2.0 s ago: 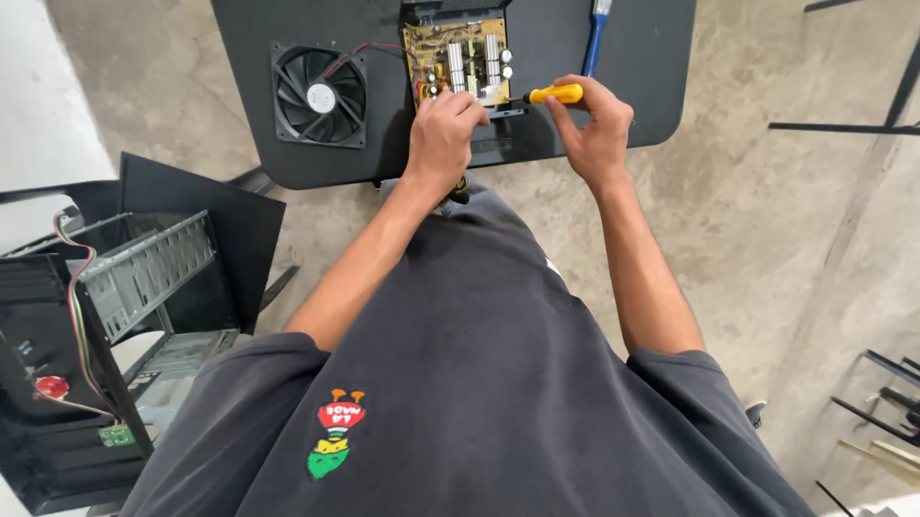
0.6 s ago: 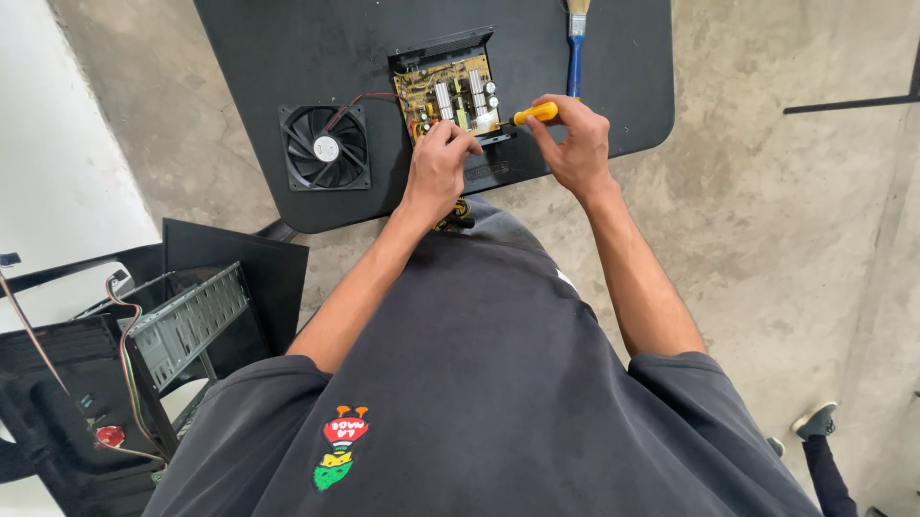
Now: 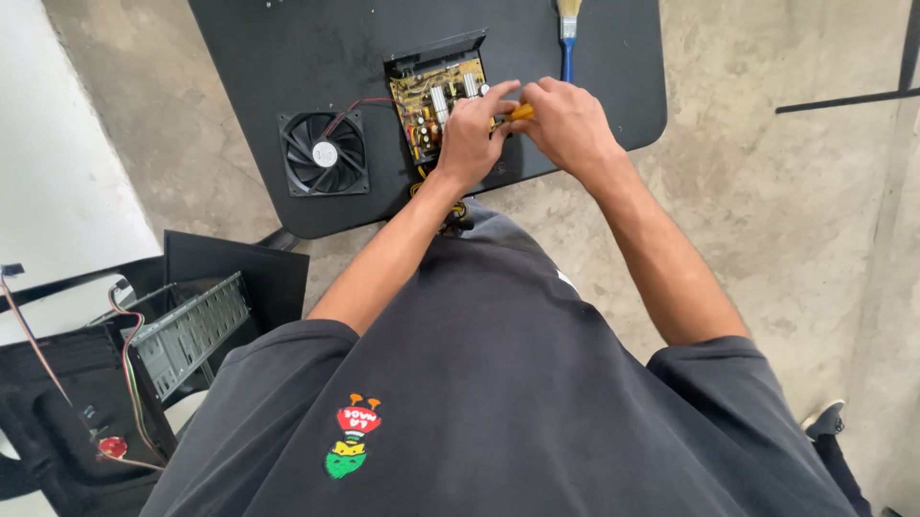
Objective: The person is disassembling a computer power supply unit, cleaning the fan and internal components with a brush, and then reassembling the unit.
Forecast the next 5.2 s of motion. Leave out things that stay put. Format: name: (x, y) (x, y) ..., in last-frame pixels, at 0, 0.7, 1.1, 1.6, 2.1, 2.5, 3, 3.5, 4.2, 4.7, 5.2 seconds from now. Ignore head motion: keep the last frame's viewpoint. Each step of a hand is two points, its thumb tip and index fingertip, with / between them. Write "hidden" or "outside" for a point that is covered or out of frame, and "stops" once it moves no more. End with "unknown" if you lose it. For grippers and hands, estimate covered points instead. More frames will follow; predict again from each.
yellow-handled screwdriver: (517, 113) (503, 126) (500, 123) (497, 121) (501, 125) (511, 98) (507, 105) (514, 105) (533, 106) (558, 99) (558, 99)
left hand: (513, 120)/(516, 84) (508, 129)/(520, 62) (506, 124)/(521, 59) (519, 127)/(523, 89) (517, 132)/(518, 103) (513, 124)/(512, 99) (502, 118)/(506, 101) (518, 126)/(524, 79) (421, 154)/(425, 143) (405, 175)/(410, 165) (400, 176)/(404, 165)
right hand: (512, 116)/(533, 110) (518, 116)/(512, 113) (507, 114)/(517, 105) (510, 117)/(529, 108) (511, 122)/(513, 110) (502, 112)/(520, 94) (512, 101)/(517, 94) (534, 103)/(531, 95) (523, 126)/(529, 113) (488, 127)/(489, 128) (511, 100)/(511, 98)

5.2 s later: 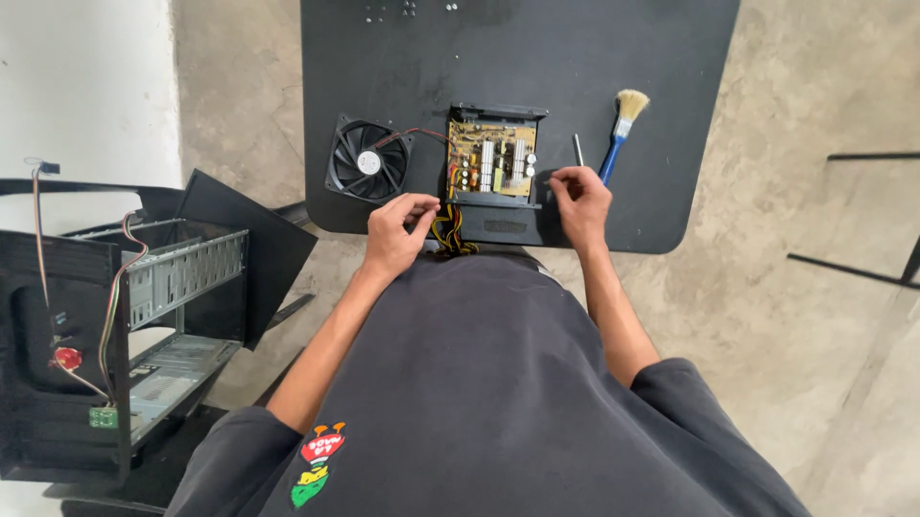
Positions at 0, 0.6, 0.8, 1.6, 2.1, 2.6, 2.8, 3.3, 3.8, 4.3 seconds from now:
small silver screw: (549, 182) (462, 18) (457, 11) hidden hidden hidden hidden hidden hidden hidden
left hand: (432, 210)/(439, 203) (351, 352)/(346, 351) (389, 420)/(385, 420) (358, 277)/(356, 271) (501, 198)/(525, 154) (519, 194)/(531, 150) (519, 191)/(531, 144) (507, 186)/(510, 143) (490, 183)/(484, 145) (495, 186)/(492, 148)
right hand: (553, 176)/(554, 176) (463, 19)/(462, 18) (459, 16)/(468, 6) (554, 102)/(557, 97) (533, 191)/(542, 175) (543, 194)/(546, 177) (548, 190)/(546, 180) (531, 193)/(519, 178) (513, 216)/(507, 213) (627, 156)/(637, 154)

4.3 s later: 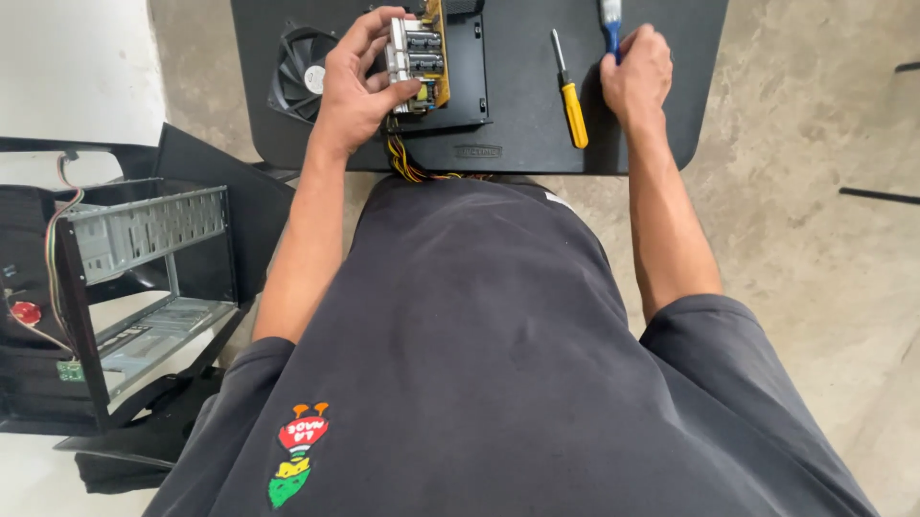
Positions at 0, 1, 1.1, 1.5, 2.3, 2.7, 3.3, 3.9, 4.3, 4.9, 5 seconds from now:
blue-handled paintbrush: (612, 29) (500, 51) (509, 47) (500, 24) (494, 37) (500, 23) (475, 13) (483, 73) (481, 103) (480, 67) (500, 96)
yellow power supply circuit board: (418, 62) (440, 55) (443, 63) (447, 77) (443, 88) (441, 81) (423, 70) (421, 62) (423, 70) stops
left hand: (425, 78)/(407, 20) (459, 75)/(442, 16) (458, 83)/(441, 20) (468, 95)/(445, 30) (393, 92)/(382, 79) (409, 84)/(374, 78) (427, 69)/(352, 54) (414, 67)/(357, 45) (415, 76)/(354, 40) stops
right hand: (616, 51)/(627, 47) (529, 68)/(506, 61) (526, 66)/(522, 67) (479, 68)/(484, 65) (484, 77)/(483, 74) (483, 66)/(486, 65) (483, 30)/(456, 36) (517, 62)/(488, 56) (506, 75)/(486, 75) (505, 70)/(503, 66) (521, 58)/(516, 55)

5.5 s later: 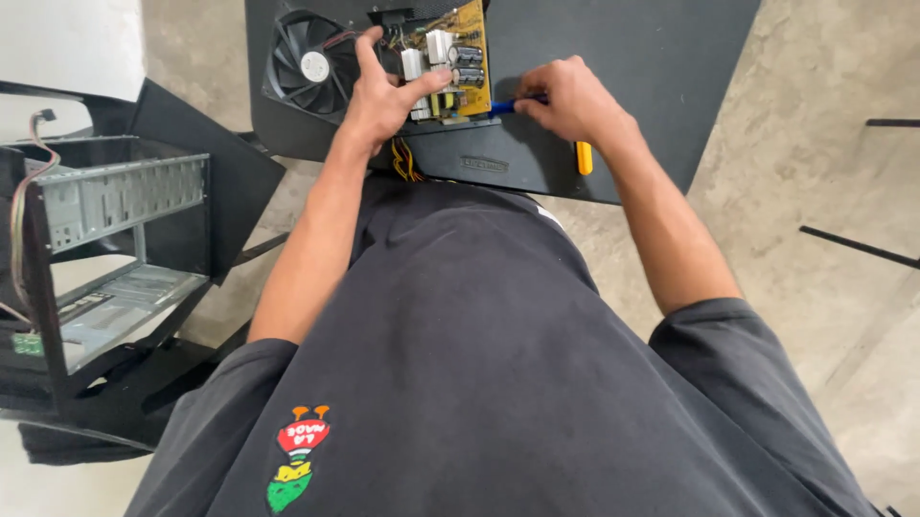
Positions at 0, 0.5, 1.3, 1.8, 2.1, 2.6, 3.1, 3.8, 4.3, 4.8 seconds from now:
blue-handled paintbrush: (502, 108) (505, 91) (512, 62) (497, 37) (501, 36) (504, 72) (493, 48) (494, 50) (502, 68) (498, 56)
yellow power supply circuit board: (447, 68) (438, 66) (442, 71) (440, 73) (443, 74) (437, 67) (428, 64) (431, 64) (439, 63) (431, 65)
left hand: (442, 75)/(378, 27) (445, 77)/(354, 24) (447, 80)/(348, 25) (444, 85)/(350, 30) (444, 87)/(357, 34) (440, 82)/(363, 33) (428, 78)/(357, 33) (432, 73)/(364, 30) (440, 74)/(374, 13) (434, 75)/(373, 3)
right hand: (527, 83)/(526, 78) (474, 57)/(481, 63) (495, 63)/(492, 57) (458, 48)/(456, 46) (469, 47)/(463, 40) (489, 84)/(478, 79) (513, 43)/(521, 34) (500, 46)/(491, 38) (492, 54)/(492, 57) (495, 66)/(492, 55)

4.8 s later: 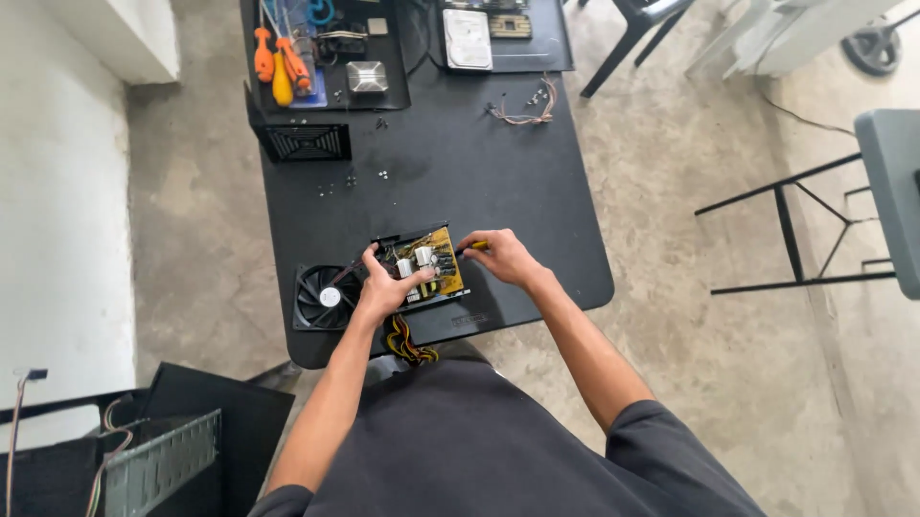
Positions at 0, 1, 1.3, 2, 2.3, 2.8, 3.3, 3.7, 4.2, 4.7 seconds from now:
blue-handled paintbrush: (464, 248) (466, 257) (473, 266) (473, 268) (472, 271) (470, 279) (480, 279) (472, 274) (464, 268) (472, 260)
right hand: (465, 254)/(460, 249) (461, 258)/(456, 258) (469, 266)/(465, 267) (473, 275)/(467, 276) (476, 271)/(469, 269) (474, 277)/(466, 277) (485, 260)/(480, 266) (471, 262)/(468, 270) (452, 265)/(446, 272) (479, 242)/(471, 242)

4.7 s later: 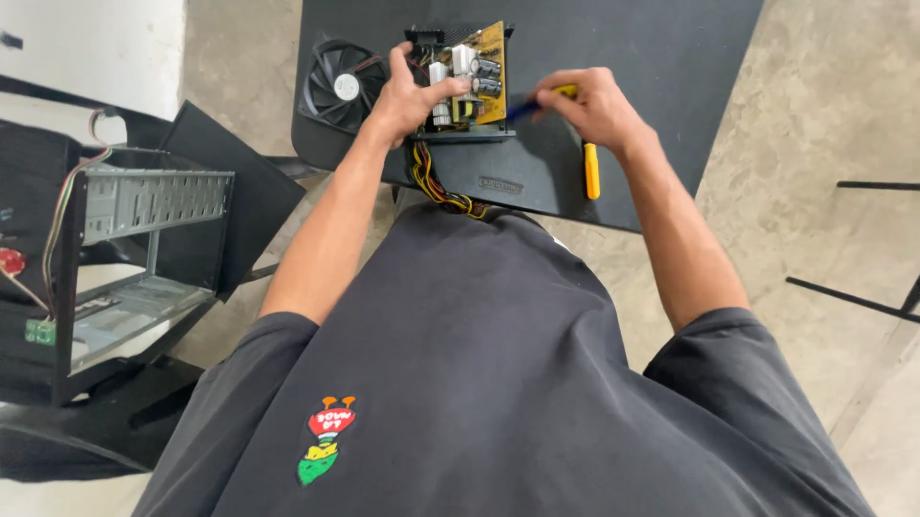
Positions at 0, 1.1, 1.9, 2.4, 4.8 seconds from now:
blue-handled paintbrush: (522, 109) (515, 76) (520, 85) (523, 101) (392, 79)
left hand: (462, 86)/(407, 46) (464, 90)/(402, 46) (475, 97)/(402, 48) (476, 97)/(408, 49) (526, 106)/(446, 60)
right hand: (542, 86)/(532, 83) (522, 72)/(511, 64) (534, 78)/(523, 69) (525, 86)/(537, 78) (377, 76)/(383, 65)

